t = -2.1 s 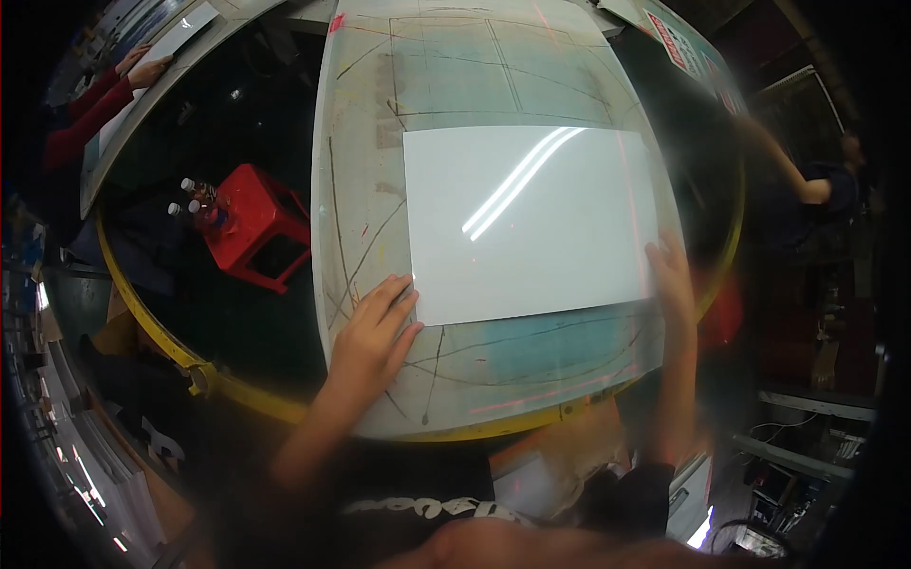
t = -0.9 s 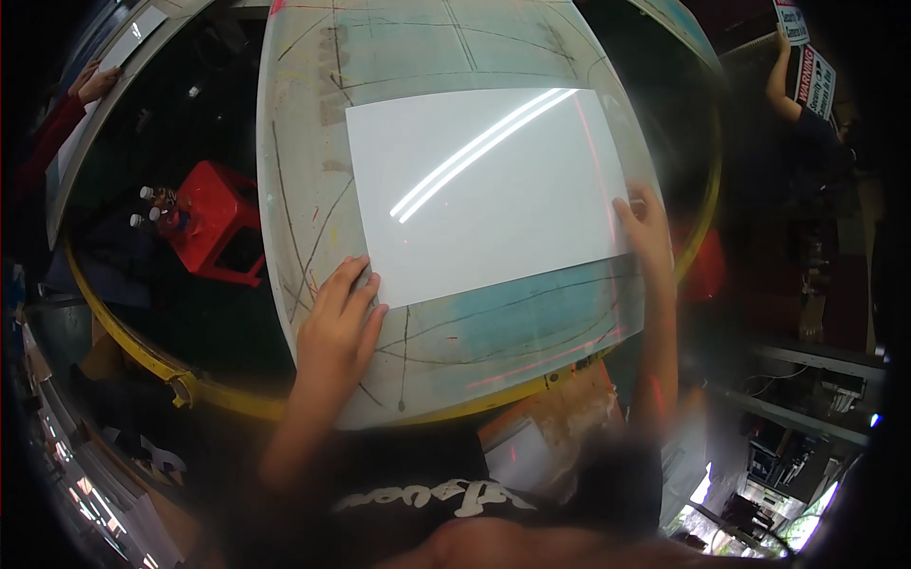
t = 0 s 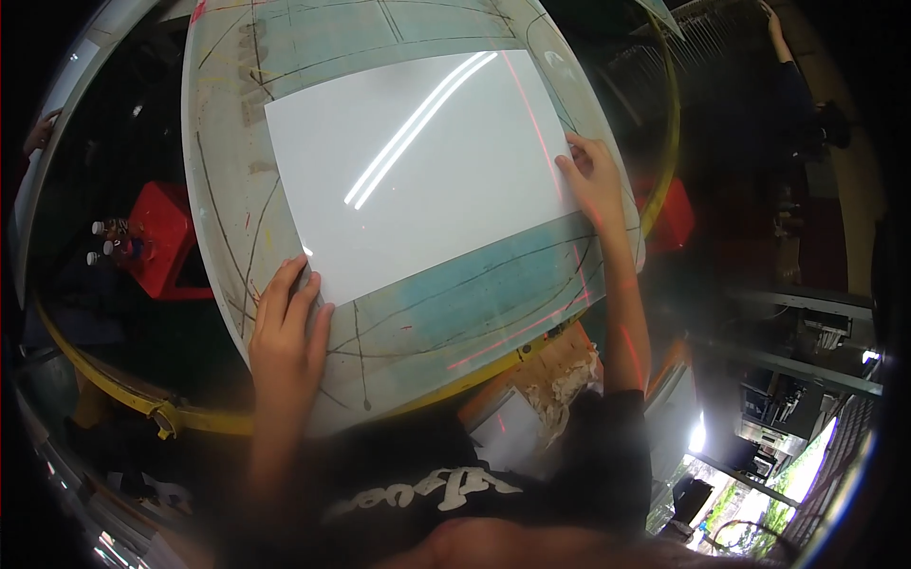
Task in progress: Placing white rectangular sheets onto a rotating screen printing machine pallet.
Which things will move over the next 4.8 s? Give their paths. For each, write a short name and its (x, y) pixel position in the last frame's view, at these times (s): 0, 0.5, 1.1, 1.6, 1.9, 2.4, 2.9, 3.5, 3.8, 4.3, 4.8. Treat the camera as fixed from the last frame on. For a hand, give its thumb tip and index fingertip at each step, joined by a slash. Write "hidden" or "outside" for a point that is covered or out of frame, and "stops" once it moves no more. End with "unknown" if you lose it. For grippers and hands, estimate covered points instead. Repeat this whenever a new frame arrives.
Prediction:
white glossy rectangular sheet: hidden hidden hidden hidden hidden hidden (664, 500) (501, 375) (486, 342) (534, 280) (611, 161)
right hand: (559, 159)/(564, 135) (556, 162)/(563, 138) (571, 186)/(584, 146) (597, 411)/(611, 405) (586, 407)/(595, 398) (628, 437)/(625, 446) (551, 473)/(579, 443) (622, 394)/(638, 361) (621, 371)/(628, 340) (641, 285)/(638, 267) (686, 207)/(685, 192)

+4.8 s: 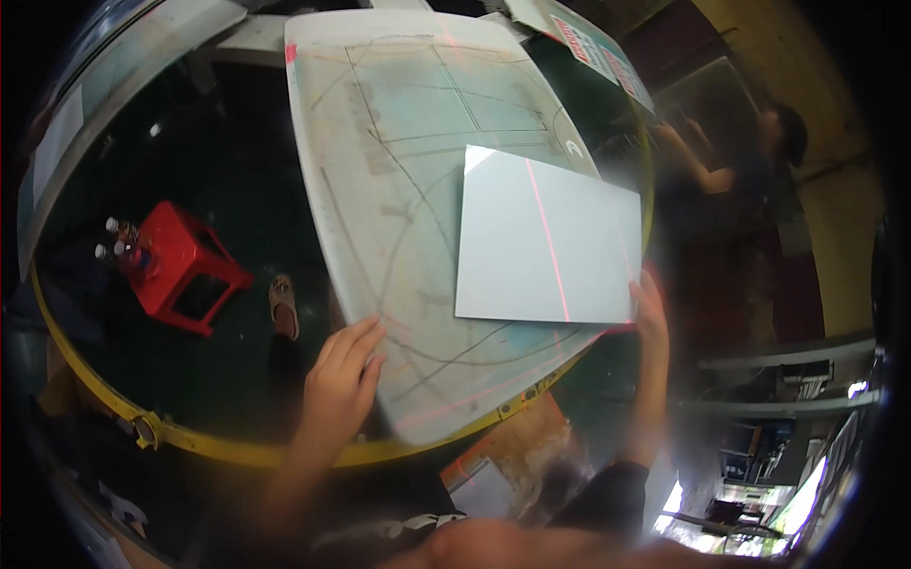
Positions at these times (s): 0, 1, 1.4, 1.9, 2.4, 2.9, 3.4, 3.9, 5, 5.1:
white glossy rectangular sheet: (555, 239) (427, 231) (426, 232) (426, 231) (422, 234) stops
left hand: (377, 360)/(381, 332) (325, 350)/(323, 322) (330, 349)/(326, 327) (331, 350)/(327, 328) (331, 349)/(327, 329) (328, 349)/(325, 327) (325, 345)/(323, 325) stops
right hand: (631, 279)/(632, 265) (557, 241)/(555, 228) (558, 237)/(557, 223) (557, 235)/(554, 221) (555, 237)/(560, 216) (547, 244)/(553, 218) (541, 244)/(547, 217) (538, 244)/(544, 218) (529, 240)/(531, 209) (532, 241)/(532, 209)

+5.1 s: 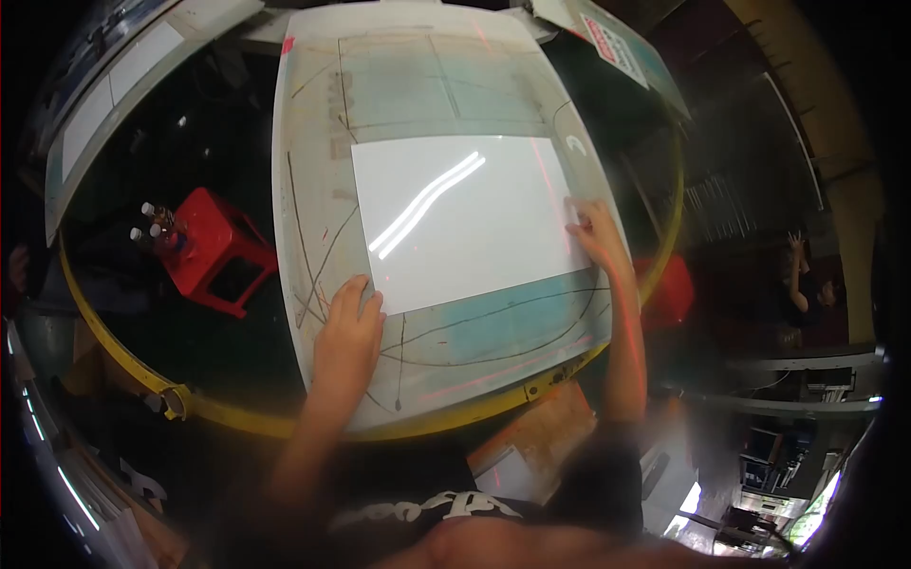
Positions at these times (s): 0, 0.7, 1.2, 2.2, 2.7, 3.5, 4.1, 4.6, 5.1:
white glossy rectangular sheet: (467, 220) (488, 217) stops
left hand: (379, 317)/(378, 300) (430, 423)/(435, 391) (465, 400)/(441, 395) (454, 385)/(425, 381) (465, 395)/(431, 390) (455, 385)/(425, 384) (449, 384)/(424, 377) (454, 392)/(421, 375) (449, 385)/(416, 380)
right hand: (570, 229)/(571, 199) (588, 470)/(614, 459) (583, 476)/(604, 473) (582, 474)/(602, 471) (577, 464)/(594, 458) (583, 469)/(600, 463) (583, 464)/(592, 464) stops

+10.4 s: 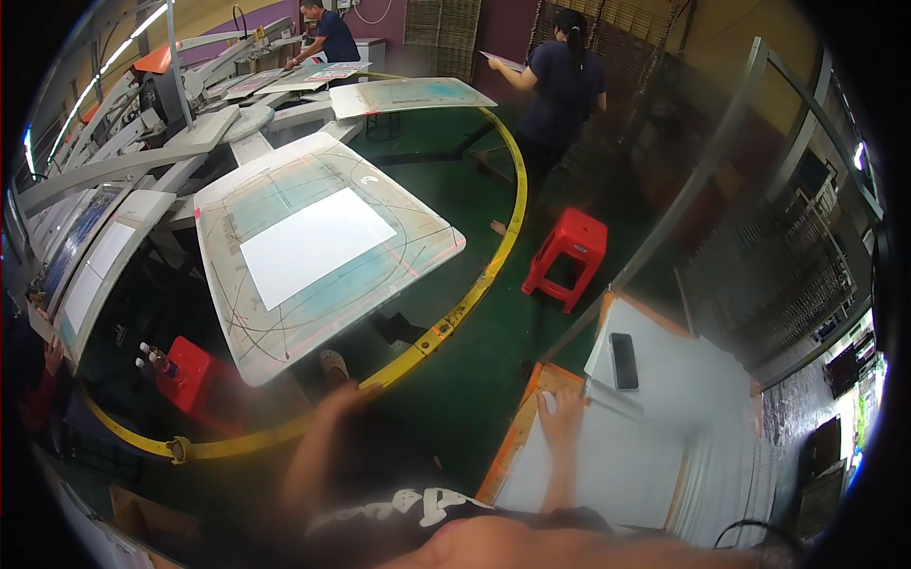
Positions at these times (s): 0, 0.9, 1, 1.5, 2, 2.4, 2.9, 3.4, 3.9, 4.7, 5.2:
white glossy rectangular sheet: (595, 467) (590, 453) (556, 450) (387, 333) (350, 270) (368, 237) (311, 241) (307, 242) (306, 243) stops
left hand: (379, 389)/(359, 393) (428, 409)/(429, 381) (466, 432)/(477, 399) (346, 372)/(357, 363) (289, 324)/(291, 312) (286, 327)/(280, 313) stops
right hand: (539, 399)/(550, 396) (553, 387)/(563, 390) (536, 368)/(548, 375) (500, 266)/(522, 232) (465, 247)/(465, 234) (439, 203)/(439, 196) (409, 207)/(411, 202) stops

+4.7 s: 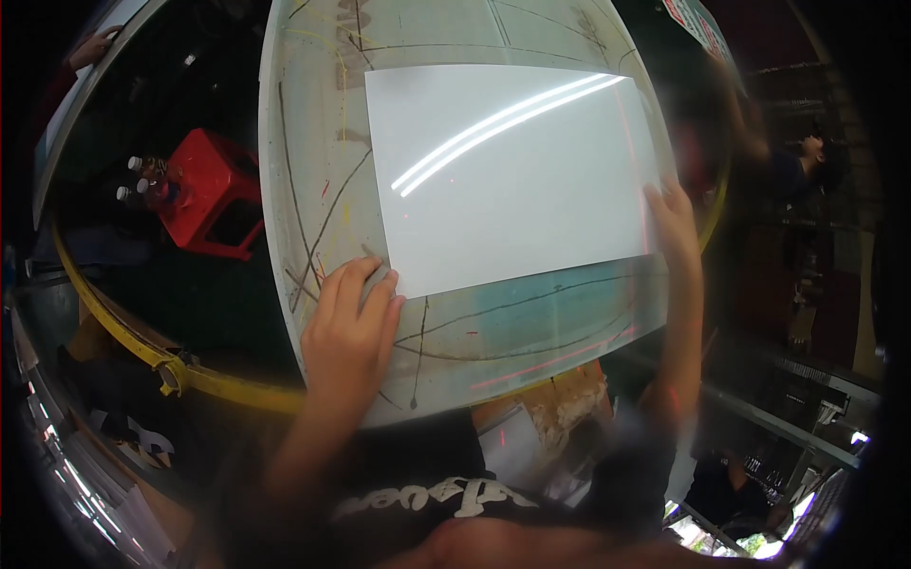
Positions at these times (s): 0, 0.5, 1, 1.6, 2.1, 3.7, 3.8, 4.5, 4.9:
white glossy rectangular sheet: (512, 176) (515, 174) (510, 178) (509, 181) (505, 178) (543, 195) stops
white glossy rectangular sheet: hidden hidden hidden hidden hidden (622, 547) (622, 547) (604, 537) (651, 545)
left hand: (393, 303)/(390, 279) (395, 300)/(391, 276) (394, 301)/(389, 278) (389, 295)/(386, 272) (387, 295)/(386, 272) outside outside outside (570, 490)/(593, 477)
right hand: (645, 184)/(644, 168) (645, 183)/(646, 167) (639, 185)/(650, 164) (625, 184)/(636, 162) (623, 185)/(635, 162) (631, 419)/(644, 407) (622, 426)/(634, 415) (587, 448)/(602, 440) (633, 454)/(633, 463)

